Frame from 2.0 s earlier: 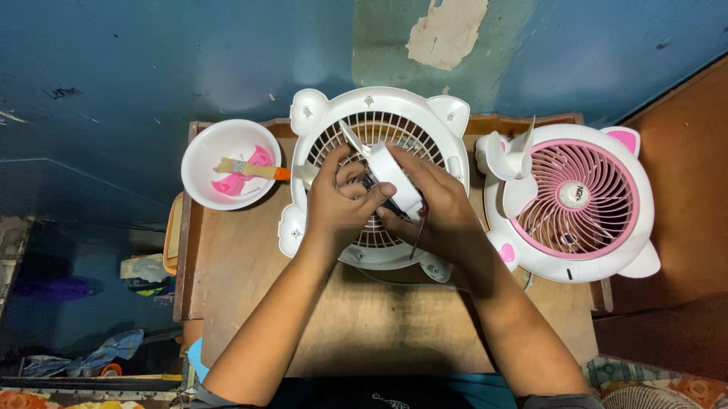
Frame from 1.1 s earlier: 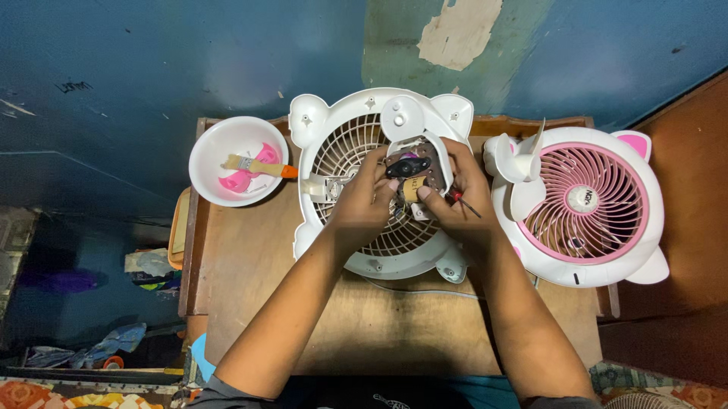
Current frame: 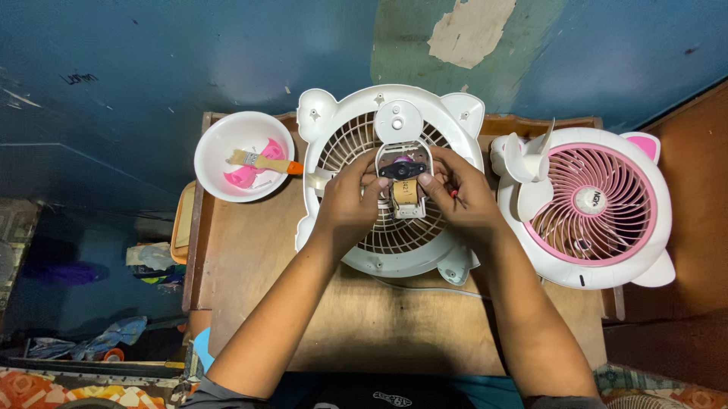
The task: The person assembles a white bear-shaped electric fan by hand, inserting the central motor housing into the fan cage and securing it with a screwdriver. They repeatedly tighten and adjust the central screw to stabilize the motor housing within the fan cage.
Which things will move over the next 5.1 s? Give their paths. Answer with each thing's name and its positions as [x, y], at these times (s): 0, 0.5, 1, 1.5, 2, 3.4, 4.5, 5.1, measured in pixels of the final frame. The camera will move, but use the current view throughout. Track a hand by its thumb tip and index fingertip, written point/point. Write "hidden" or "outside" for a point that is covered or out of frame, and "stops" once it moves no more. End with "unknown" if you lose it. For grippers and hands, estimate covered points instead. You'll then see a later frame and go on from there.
white slotted motor housing: [404, 173] [415, 161] [386, 159] [388, 170] [390, 170] [392, 173] stops
red-handled screwdriver: [456, 197] [438, 207] [418, 244] [439, 222] [429, 224] [418, 235] [409, 241] [409, 243]
left hand: [384, 181]/[384, 150] [395, 180]/[392, 157] [352, 160]/[386, 150] [349, 165]/[382, 148] [353, 162]/[389, 153] [351, 165]/[394, 153] [396, 185]/[402, 169] [396, 186]/[400, 167]
right hand: [421, 178]/[417, 154] [413, 175]/[430, 142] [384, 201]/[391, 183] [380, 204]/[415, 143] [370, 220]/[416, 140] [373, 209]/[424, 141] [384, 214]/[421, 145] [382, 215]/[419, 146]

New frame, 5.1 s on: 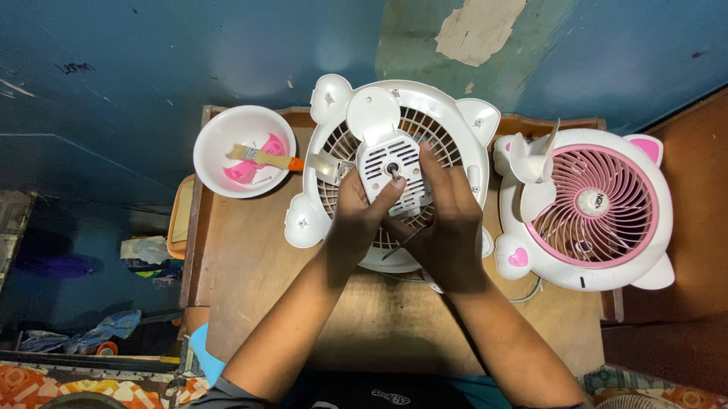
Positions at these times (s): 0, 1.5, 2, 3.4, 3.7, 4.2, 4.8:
white slotted motor housing: [392, 173] [395, 160] [389, 155] [400, 157] [411, 158] [408, 160] [399, 159]
red-handled screwdriver: [412, 240] [234, 189] [233, 188] [497, 161] [497, 195] [472, 194] [448, 193]
small silver screw: hidden hidden hidden [441, 143] [444, 156] [430, 158] [417, 160]
left hand: [400, 182]/[404, 163] [405, 183]/[398, 166] [402, 187]/[397, 169] [408, 165]/[413, 154] [417, 168]/[424, 154] [416, 170]/[420, 159] [406, 165]/[408, 151]
right hand: [384, 211]/[424, 142] [253, 174]/[254, 173] [252, 170]/[253, 170] [456, 146]/[455, 129] [463, 162]/[468, 152] [440, 176]/[438, 161] [436, 167]/[427, 152]

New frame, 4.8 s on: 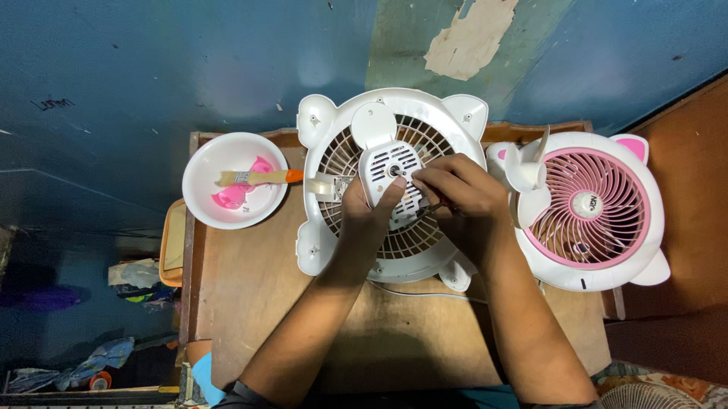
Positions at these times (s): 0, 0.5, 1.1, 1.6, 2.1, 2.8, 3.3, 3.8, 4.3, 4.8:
white slotted motor housing: [392, 177] [391, 177] [392, 177] [390, 178] [390, 178] [394, 181] [393, 181] [375, 181] stops
red-handled screwdriver: [444, 209] [465, 181] [470, 188] [465, 187] [456, 186] [454, 192] [454, 193] [488, 187] [471, 191] [414, 228]
left hand: [401, 182]/[401, 168] [400, 182]/[402, 171] [401, 183]/[404, 174] [399, 186]/[400, 176] [401, 185]/[394, 170] [407, 190]/[398, 170] [405, 187]/[398, 167] [384, 184]/[385, 172] [382, 186]/[387, 176] [382, 183]/[383, 171]
right hand: [430, 184]/[421, 170] [448, 186]/[451, 161] [484, 198]/[485, 186] [478, 194]/[477, 180] [461, 206]/[458, 186] [453, 202]/[467, 189] [451, 194]/[466, 191] [500, 189]/[507, 183] [437, 184]/[432, 173] [367, 227]/[403, 189]

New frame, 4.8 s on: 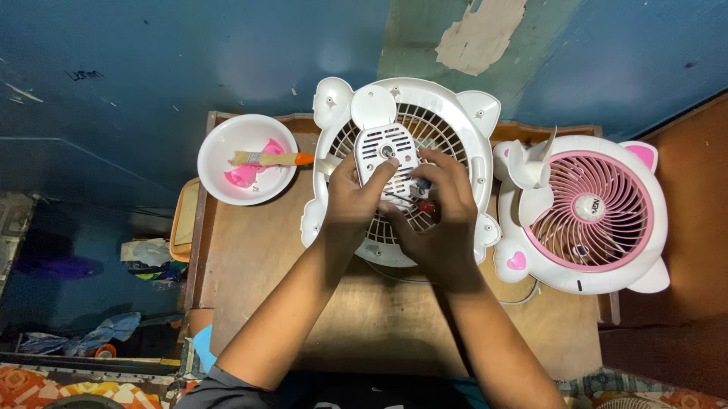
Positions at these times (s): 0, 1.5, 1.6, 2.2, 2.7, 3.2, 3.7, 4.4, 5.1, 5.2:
white slotted motor housing: [386, 159] [409, 165] [412, 165] [420, 165] [426, 167] [428, 170] [430, 174] [434, 174] [454, 163] [455, 164]
red-handled screwdriver: [420, 206] [457, 174] [459, 178] [466, 176] [465, 175] [466, 177] [468, 180] [473, 181] [484, 177] [485, 178]
orange-tipped wooden paintbrush: [271, 159] [271, 159] [271, 159] [271, 159] [271, 159] [276, 148] [274, 126] [283, 132] [271, 134] [269, 138]
left hand: [392, 165]/[394, 153] [411, 175]/[406, 150] [391, 171]/[386, 144] [257, 161]/[264, 158] [233, 176]/[243, 172] [241, 178]/[244, 155] [242, 160]/[236, 157] [249, 146]/[255, 136] [238, 161]/[240, 148] [238, 163]/[243, 142]
right hand: [375, 202]/[412, 166] [421, 178]/[422, 164] [423, 178]/[425, 164] [431, 184]/[437, 169] [433, 184]/[439, 170] [437, 188]/[441, 168] [437, 190]/[441, 172] [443, 192]/[447, 174] [464, 184]/[460, 170] [465, 182]/[462, 175]

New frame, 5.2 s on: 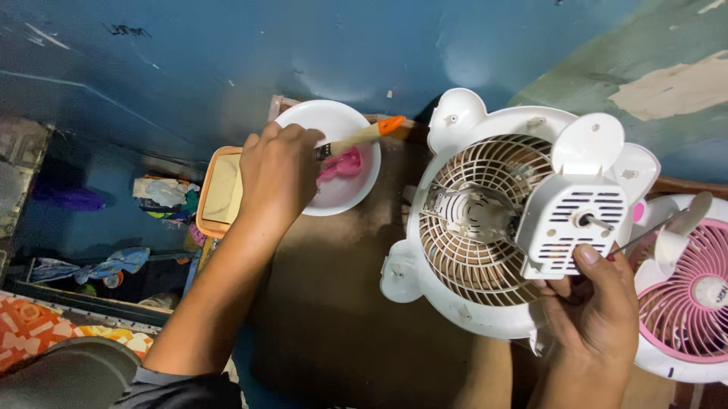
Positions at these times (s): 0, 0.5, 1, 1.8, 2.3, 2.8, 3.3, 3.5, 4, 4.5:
white slotted motor housing: [574, 223] [601, 229] [625, 244] outside [720, 234] [629, 242] [609, 259] [568, 248] [526, 233] [523, 240]
red-handled screwdriver: [614, 252] [647, 263] [682, 281] hidden hidden [690, 289] [647, 305] [609, 298] [555, 285] [556, 293]
white bear-shaped fan cage: [515, 220] [515, 220] [515, 220] [569, 209] [577, 204] [539, 227] [534, 226] [540, 226] [549, 224] [550, 223]
orange-tipped wooden paintbrush: [350, 140] [376, 157] stops
left hand: [310, 162]/[321, 140] [359, 170]/[365, 157] [438, 254]/[407, 189] [466, 196]/[464, 149] [480, 186]/[481, 130] [440, 240]/[438, 191] [438, 236]/[437, 193] [443, 235]/[442, 193] stops
right hand: [586, 250]/[578, 236] [610, 259]/[610, 233] [637, 272]/[629, 245] outside outside [645, 268]/[633, 247] [612, 284]/[609, 267] [571, 270]/[587, 249] [529, 257]/[552, 239] [526, 268]/[549, 250]

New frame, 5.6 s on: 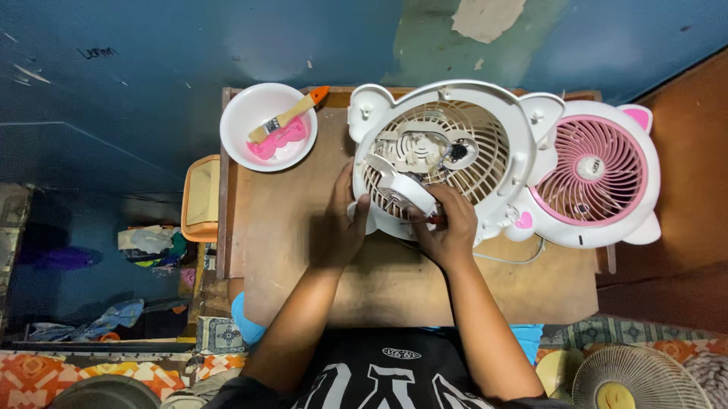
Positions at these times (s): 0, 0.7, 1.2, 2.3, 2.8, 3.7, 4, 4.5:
white slotted motor housing: [405, 193] [408, 195] [406, 196] [422, 180] [433, 171] [435, 171] [435, 172] [449, 171]
red-handled screwdriver: [437, 219] [437, 220] [435, 223] [455, 208] [473, 195] [477, 197] [478, 199] [490, 198]
white bear-shaped fan cage: [444, 159] [457, 151] stops
left hand: [364, 197]/[352, 167] [276, 153]/[277, 145] [269, 132]/[268, 132] [346, 196]/[355, 176] [412, 196]/[411, 190] [426, 191]/[424, 188] [424, 185]/[421, 183] [439, 189]/[425, 155]
right hand: [411, 205]/[427, 188] [418, 210]/[432, 188] [417, 213]/[430, 191] [430, 198]/[445, 180] [445, 184]/[450, 168] [446, 185]/[451, 170] [446, 186]/[452, 171] [460, 187]/[462, 168]

